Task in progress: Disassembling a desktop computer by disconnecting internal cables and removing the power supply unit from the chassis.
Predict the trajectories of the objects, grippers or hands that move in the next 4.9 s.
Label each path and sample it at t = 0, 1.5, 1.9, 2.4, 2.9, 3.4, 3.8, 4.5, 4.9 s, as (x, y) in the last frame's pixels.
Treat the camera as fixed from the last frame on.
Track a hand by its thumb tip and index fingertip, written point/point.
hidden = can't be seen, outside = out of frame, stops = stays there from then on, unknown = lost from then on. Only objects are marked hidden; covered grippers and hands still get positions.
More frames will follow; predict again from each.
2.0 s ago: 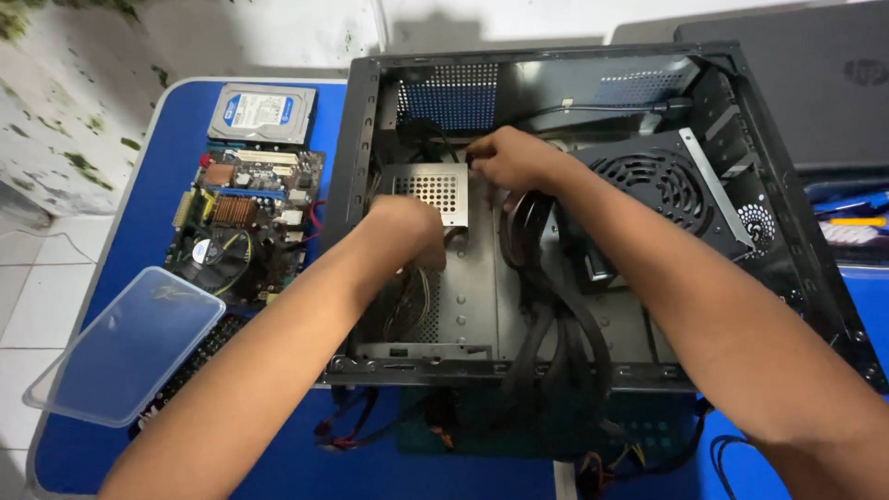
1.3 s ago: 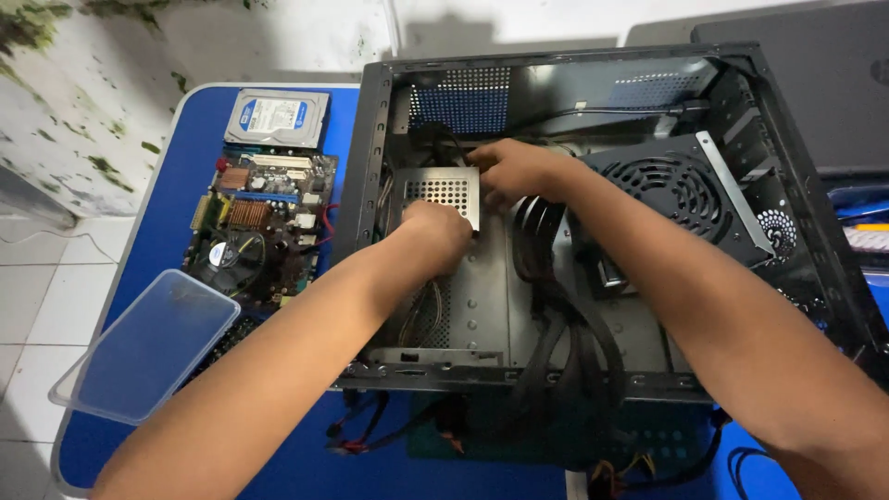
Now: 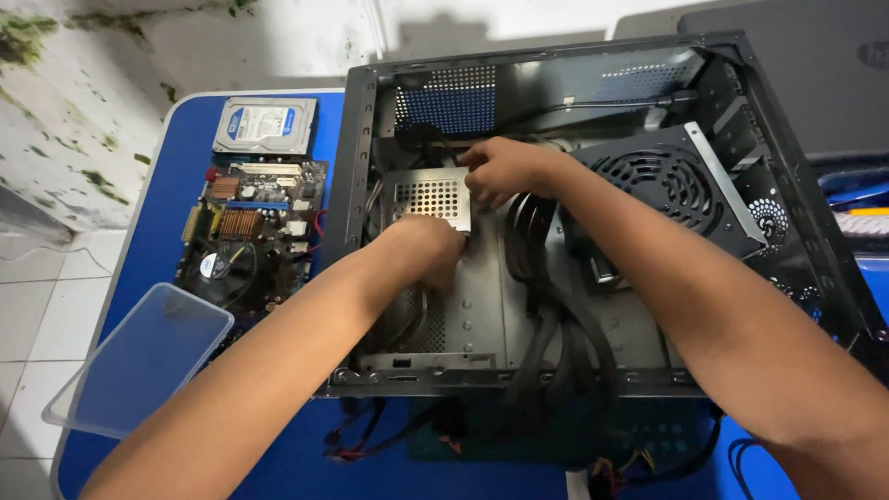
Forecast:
thin multicolored wire bundle: hidden (458, 291) (468, 295) (492, 280) (495, 276) stops
left hand: (441, 283)/(444, 265) (471, 272)/(460, 278) (498, 260)/(469, 282) (473, 212)/(463, 231) (438, 272)/(423, 261) (422, 265)/(421, 247) (416, 256)/(415, 245) (425, 246)/(415, 242) (437, 238)/(421, 237)
right hand: (465, 187)/(462, 163) (486, 253)/(463, 247) (481, 259)/(480, 259) (489, 215)/(482, 221) (486, 218)/(489, 203) (482, 185)/(489, 189) (527, 119)/(528, 107) (538, 151)/(547, 151) (531, 156)/(543, 151)

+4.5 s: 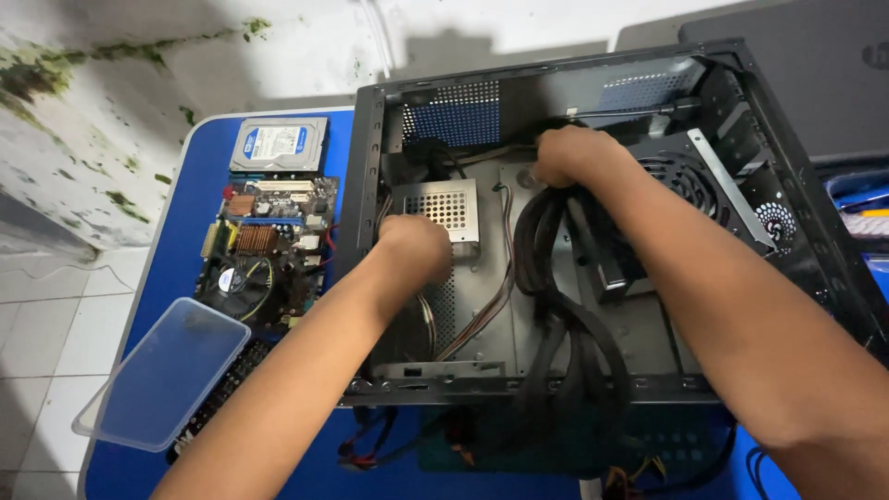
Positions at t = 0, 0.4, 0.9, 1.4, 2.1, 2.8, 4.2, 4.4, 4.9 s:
long multicolored ribbon cable: (425, 308) (423, 306) (419, 305) (415, 300) (493, 141) (495, 122) stops
left hand: (433, 257)/(423, 253) (444, 249)/(429, 248) (438, 227)/(431, 225) (417, 199)/(414, 204) (426, 192)/(416, 192) (470, 151)/(473, 116) (482, 134)/(484, 137) (480, 136)/(484, 135) (444, 145)/(447, 147)
right hand: (542, 162)/(551, 161) (535, 167)/(547, 161) (546, 150)/(558, 149) (548, 161)/(561, 157) (532, 142)/(535, 144) (522, 131)/(513, 114) (501, 136)/(502, 123) (481, 130)/(490, 117) (479, 109)/(483, 115)

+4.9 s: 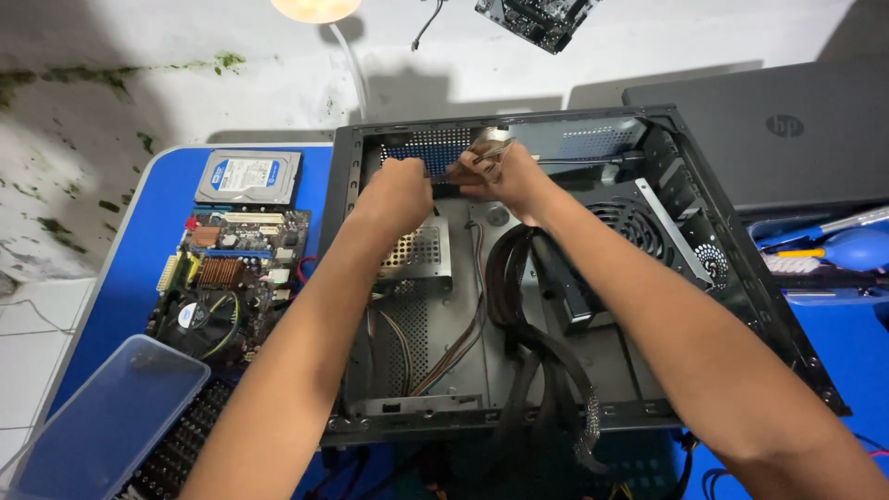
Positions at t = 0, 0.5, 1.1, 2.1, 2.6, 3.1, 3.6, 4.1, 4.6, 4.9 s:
long multicolored ribbon cable: (469, 161) (463, 173) (461, 171) (433, 247) (421, 258) (420, 274) (414, 289) (414, 285) (413, 293) (415, 296)
left hand: (420, 184)/(422, 187) (430, 286)/(420, 275) (428, 305)/(431, 297) (407, 325)/(399, 321) (400, 294)/(392, 286) (394, 304)/(385, 292) (369, 348)/(362, 332) (392, 336)/(380, 316) (410, 312)/(392, 291) (418, 288)/(399, 284)
right hand: (454, 154)/(457, 159) (474, 149)/(470, 150) (471, 150)/(479, 144) (421, 254)/(428, 243) (416, 276)/(426, 276) (408, 298)/(413, 284) (420, 304)/(411, 276) (412, 287)/(402, 269) (428, 302)/(436, 292) (438, 314)/(443, 304)

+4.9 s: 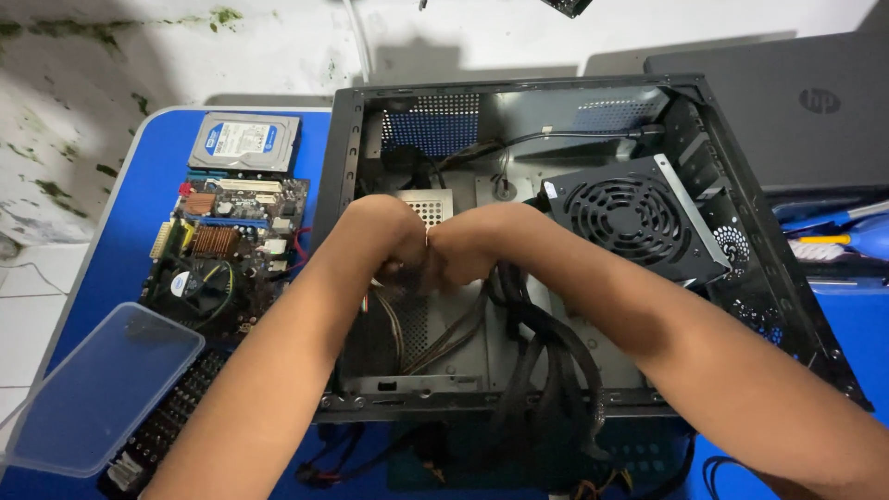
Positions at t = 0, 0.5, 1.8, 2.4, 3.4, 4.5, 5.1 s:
long multicolored ribbon cable: (420, 275) (415, 287) (407, 299) (434, 296) (443, 322) (462, 259) (462, 215)
left hand: (422, 267)/(402, 262) (428, 259)/(408, 253) (427, 264)/(413, 271) (449, 286)/(447, 284) (477, 288)/(460, 307) (497, 217)/(510, 253) (457, 115)/(474, 159)
right hand: (443, 295)/(448, 285) (440, 310)/(421, 306) (457, 284)/(445, 287) (464, 302)/(456, 302) (445, 207)/(449, 226) (457, 163)/(477, 206) (517, 71)/(492, 107)

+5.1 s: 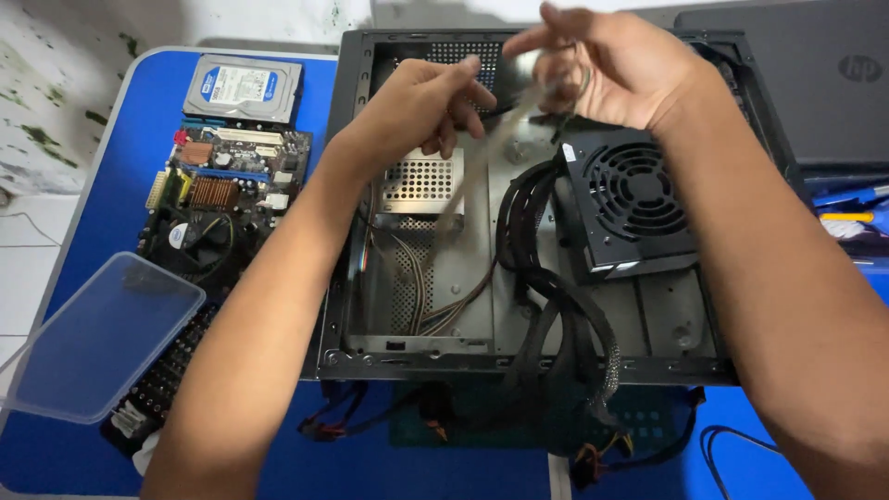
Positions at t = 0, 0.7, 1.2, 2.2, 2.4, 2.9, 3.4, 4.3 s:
long multicolored ribbon cable: (475, 174) (542, 199) (525, 245) stops
black power cable: (497, 110) (497, 110) (471, 116) (471, 115) (472, 112) (483, 89) (481, 45) (512, 26)
left hand: (476, 61)/(490, 114) (504, 69)/(508, 100) (445, 114)/(429, 122) (442, 114)/(438, 116) (450, 116)/(444, 114) (477, 95)/(472, 102) (487, 77)/(481, 72) (518, 63)/(517, 53)
right hand: (545, 11)/(513, 54) (473, 50)/(453, 78) (483, 141)/(490, 138) (477, 117)/(477, 109) (470, 121)/(469, 113) (469, 128)/(477, 129) (483, 103)/(485, 111) (484, 113)/(494, 116)

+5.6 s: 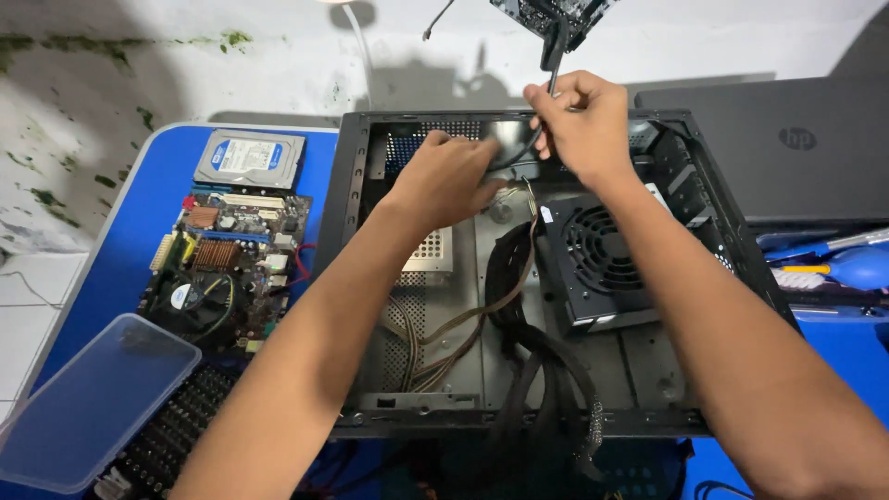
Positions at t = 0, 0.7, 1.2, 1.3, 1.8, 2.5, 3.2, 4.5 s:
long multicolored ribbon cable: (506, 299) (506, 299) (506, 299) (506, 299) (506, 299) (506, 299) (473, 286) (424, 244)
black power cable: (538, 132) (510, 122) (529, 128) (536, 135) (516, 144) (510, 178) (507, 175) (524, 156)
left hand: (504, 185)/(488, 168) (510, 126)/(502, 117) (518, 135)/(517, 124) (521, 132)/(521, 123) (481, 133)/(489, 119) (488, 176)/(483, 141) (512, 251)/(493, 255) (474, 209)/(449, 212)
right hand: (529, 87)/(548, 110) (584, 158)/(588, 108) (539, 174)/(545, 114) (541, 157)/(535, 141) (562, 156)/(558, 145) (536, 186)/(526, 180) (517, 207)/(515, 188) (469, 197)/(479, 189)

